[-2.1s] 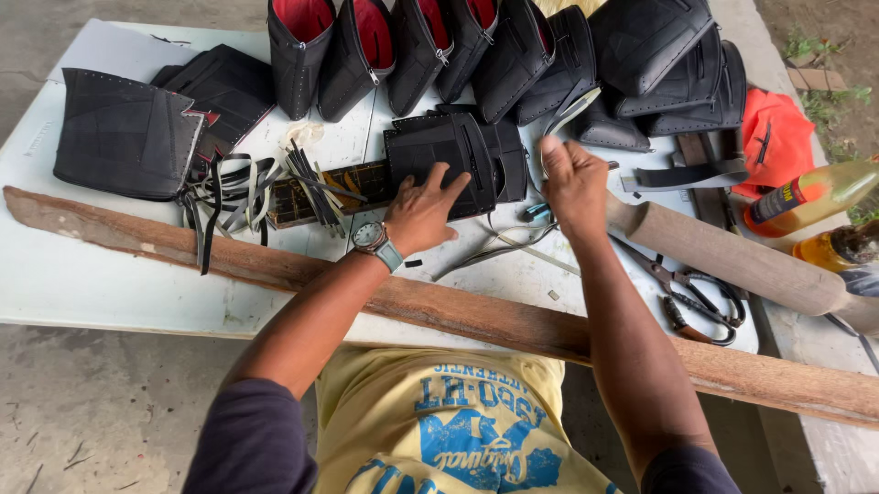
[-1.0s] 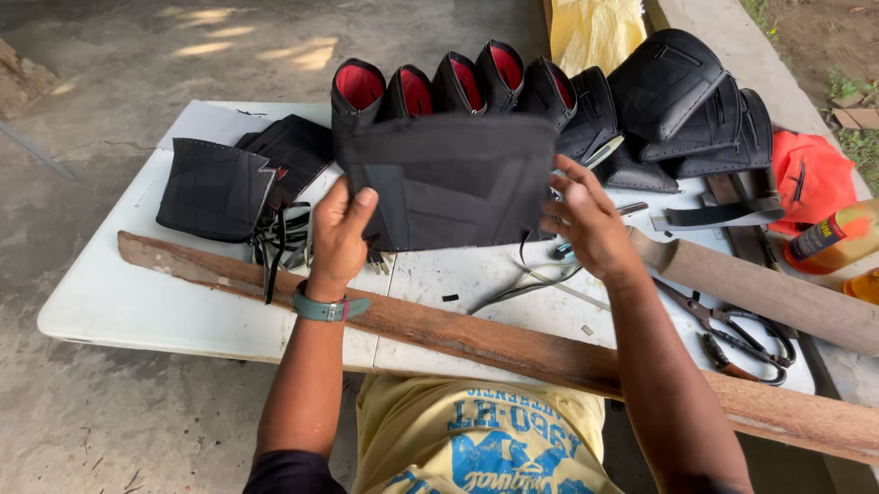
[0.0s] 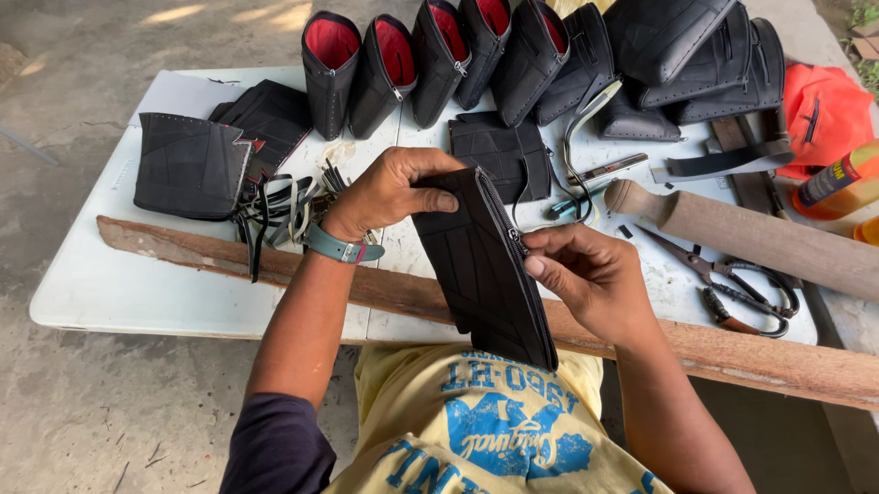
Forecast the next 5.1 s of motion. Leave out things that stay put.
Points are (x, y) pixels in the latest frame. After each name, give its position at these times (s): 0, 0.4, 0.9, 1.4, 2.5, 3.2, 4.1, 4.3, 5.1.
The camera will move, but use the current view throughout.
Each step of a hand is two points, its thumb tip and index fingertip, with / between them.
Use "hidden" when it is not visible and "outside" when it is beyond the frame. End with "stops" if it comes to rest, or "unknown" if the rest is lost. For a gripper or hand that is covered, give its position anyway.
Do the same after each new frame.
black zippered pouch: (483, 268) (490, 268) (474, 277) (522, 302) (583, 192) (600, 275) (520, 212) (520, 210) (513, 209)
left hand: (456, 208)/(473, 180) (459, 213)/(479, 168) (445, 246)/(473, 195) (473, 203)/(478, 166) (469, 216)/(504, 191) (555, 322)/(582, 209) (532, 237)/(505, 147) (520, 223)/(498, 151) (503, 199)/(487, 153)
right hand: (531, 262)/(527, 244) (536, 253)/(533, 244) (536, 296)/(534, 288) (529, 266)/(538, 216) (663, 228)/(612, 209) (590, 241)/(578, 218) (538, 261)/(552, 169) (517, 248)/(535, 169) (522, 210)/(532, 170)

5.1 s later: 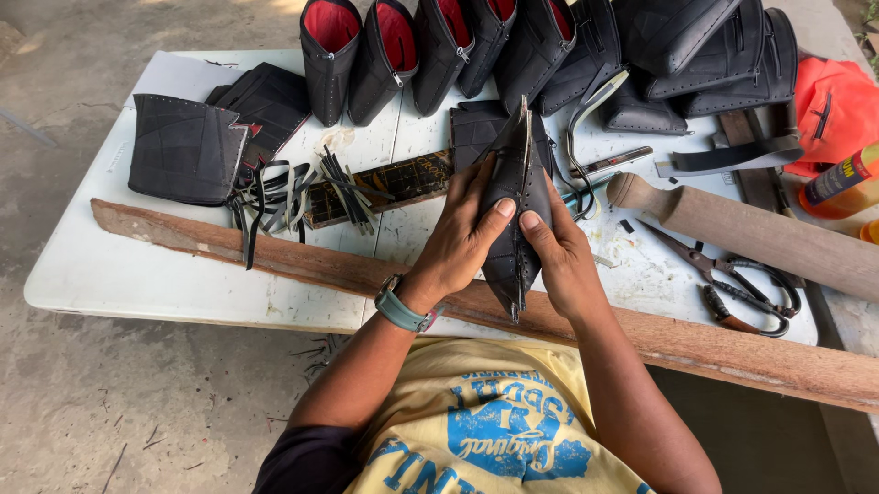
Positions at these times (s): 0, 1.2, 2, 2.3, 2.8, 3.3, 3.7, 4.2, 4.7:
black zippered pouch: (516, 213) (512, 247) (525, 258) (514, 274) (488, 284) (489, 290) (492, 286) (484, 299) (537, 311)
left hand: (506, 202)/(491, 155) (514, 221)/(526, 117) (543, 205)/(539, 135) (522, 227)/(536, 153) (496, 220)/(501, 174) (491, 221)/(493, 188) (507, 226)/(503, 177) (488, 264)/(491, 232) (561, 277)/(563, 266)
right hand: (526, 214)/(538, 171) (525, 225)/(534, 174) (539, 216)/(556, 159) (538, 236)/(542, 160) (496, 234)/(498, 198) (504, 235)/(503, 211) (513, 231)/(518, 200) (499, 327)/(501, 314) (580, 251)/(578, 218)

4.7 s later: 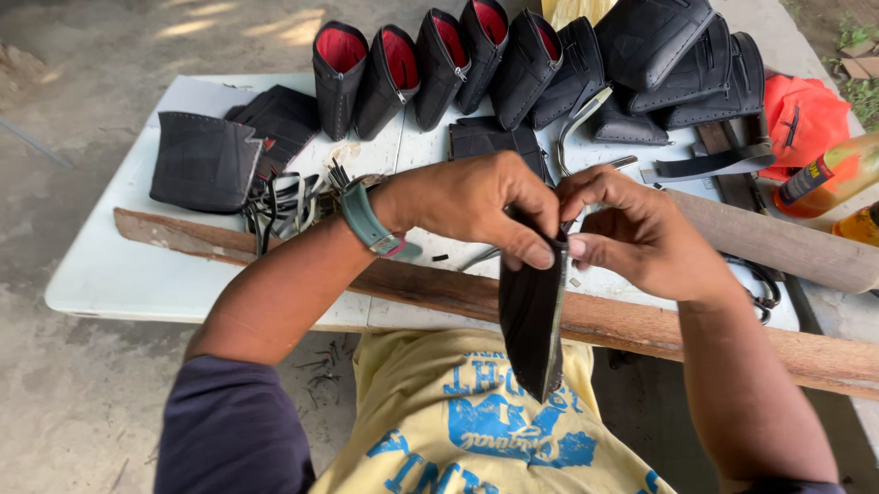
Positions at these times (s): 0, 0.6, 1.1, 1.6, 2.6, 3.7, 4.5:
black zippered pouch: (533, 302) (553, 259) (536, 260) (526, 265) (528, 258) (522, 257) (533, 228)
left hand: (551, 264)/(554, 258) (555, 223)/(547, 224) (528, 262)/(540, 230) (519, 253)/(523, 234) (537, 228)/(523, 224) (521, 258)/(529, 211) (559, 300)/(565, 287)
right hand: (571, 249)/(567, 221) (577, 232)/(570, 239) (564, 268)/(547, 249) (555, 266)/(542, 259) (548, 234)/(542, 228) (537, 226)/(535, 207) (542, 228)/(563, 168)

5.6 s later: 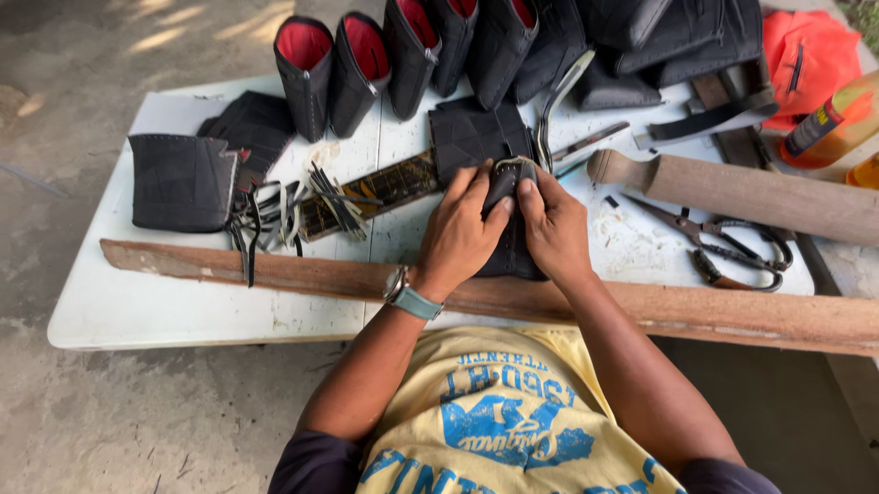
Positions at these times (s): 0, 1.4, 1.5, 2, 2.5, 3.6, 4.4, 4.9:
black zippered pouch: (508, 226) (482, 257) (482, 253) (472, 251) (484, 244) (476, 240) (476, 254) (472, 255)
left hand: (510, 198)/(487, 158) (471, 267)/(490, 166) (485, 282)/(492, 174) (483, 291)/(495, 231) (484, 245)/(492, 210) (476, 243)/(484, 203) (484, 298)/(499, 242) (494, 311)/(504, 250)
right hand: (524, 181)/(526, 158) (504, 271)/(484, 191) (491, 253)/(494, 190) (501, 279)/(496, 235) (507, 255)/(504, 218) (486, 255)/(492, 222) (507, 294)/(504, 262) (503, 308)/(500, 267)

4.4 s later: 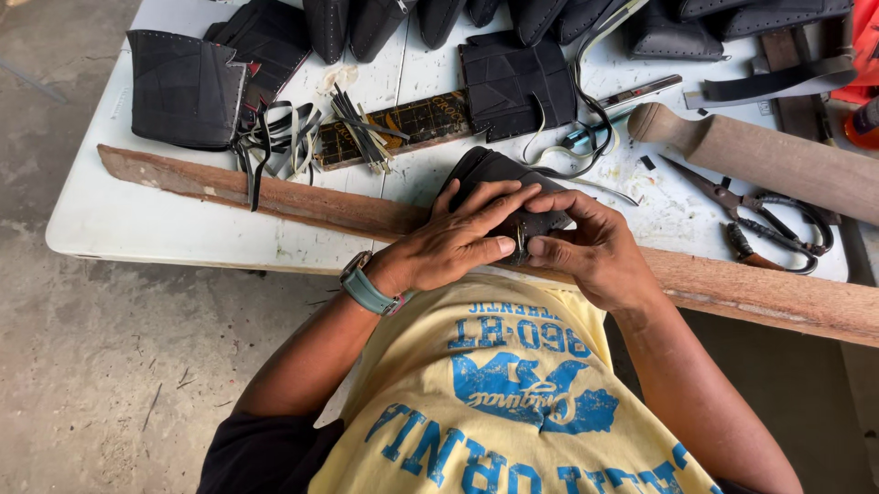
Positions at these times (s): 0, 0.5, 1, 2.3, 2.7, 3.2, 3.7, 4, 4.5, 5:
black zippered pouch: (505, 199) (500, 200) (508, 204) (506, 172) (496, 209) (484, 221) (478, 217) (485, 220) (480, 216) (493, 200)
left hand: (510, 247)/(532, 188) (517, 263)/(535, 199) (512, 273)/(523, 206) (493, 210)/(486, 143) (486, 256)/(510, 151) (495, 235)/(515, 156) (484, 223)/(505, 146) (501, 230)/(502, 154) (467, 200)/(504, 136) (503, 213)/(518, 128)
right hand: (534, 246)/(534, 211) (527, 261)/(530, 216) (532, 274)/(536, 218) (601, 181)/(602, 107) (541, 229)/(534, 184) (525, 236)/(518, 176) (520, 223)/(510, 174) (523, 236)/(515, 185) (511, 214)/(508, 172) (523, 219)/(524, 169)

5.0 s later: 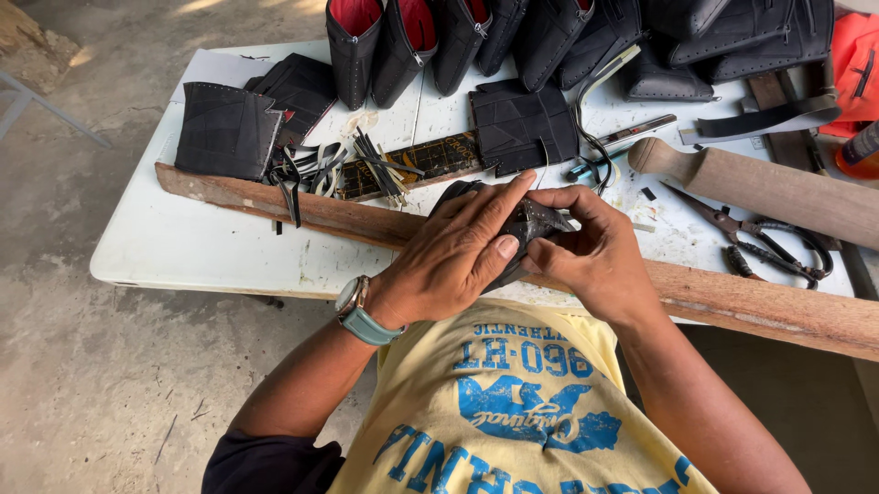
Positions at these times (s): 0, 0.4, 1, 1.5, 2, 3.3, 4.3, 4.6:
black zippered pouch: (505, 231) (496, 243) (506, 248) (560, 199) (555, 219) (522, 259) (551, 221) (518, 255)
left hand: (514, 241)/(526, 168) (485, 231)/(518, 178) (495, 229)/(502, 192) (549, 338)/(550, 262) (591, 208)/(557, 103) (534, 177)/(540, 155) (507, 118)/(532, 136) (538, 197)/(548, 189)
right hand: (533, 249)/(534, 205) (535, 238)/(522, 211) (528, 239)/(526, 201) (628, 216)/(602, 151) (528, 255)/(564, 169) (545, 189)/(554, 176) (668, 299)/(695, 233) (711, 241)/(771, 71)

